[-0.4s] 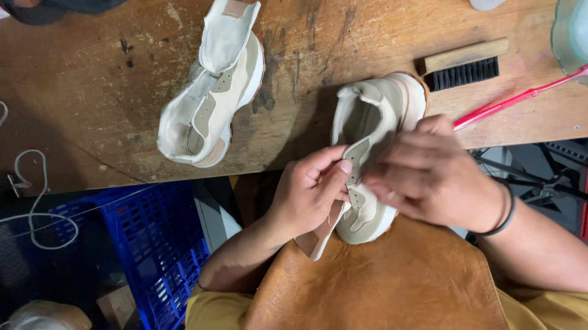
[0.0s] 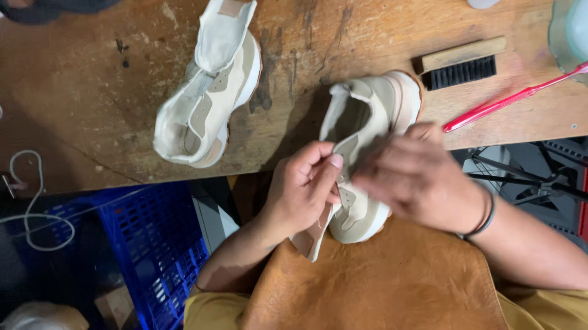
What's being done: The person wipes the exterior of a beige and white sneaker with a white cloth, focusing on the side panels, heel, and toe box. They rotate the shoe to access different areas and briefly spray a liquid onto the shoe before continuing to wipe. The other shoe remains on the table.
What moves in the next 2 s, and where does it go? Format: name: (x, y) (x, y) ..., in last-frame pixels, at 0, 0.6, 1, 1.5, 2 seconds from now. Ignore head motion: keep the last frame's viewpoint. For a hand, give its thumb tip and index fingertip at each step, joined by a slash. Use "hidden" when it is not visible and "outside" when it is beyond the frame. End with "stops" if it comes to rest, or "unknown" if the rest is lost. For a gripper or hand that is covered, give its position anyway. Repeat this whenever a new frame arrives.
beige and white sneaker: (365, 151) (357, 153) (348, 152) (354, 158) (379, 167)
left hand: (337, 160)/(342, 164) (326, 152)/(331, 157) (325, 155)/(333, 134) (331, 173)/(354, 127) (324, 188)/(364, 177)
right hand: (351, 188)/(354, 187) (343, 201)/(330, 203) (369, 122)/(360, 128) (382, 122)/(368, 123) (463, 85)/(459, 78)

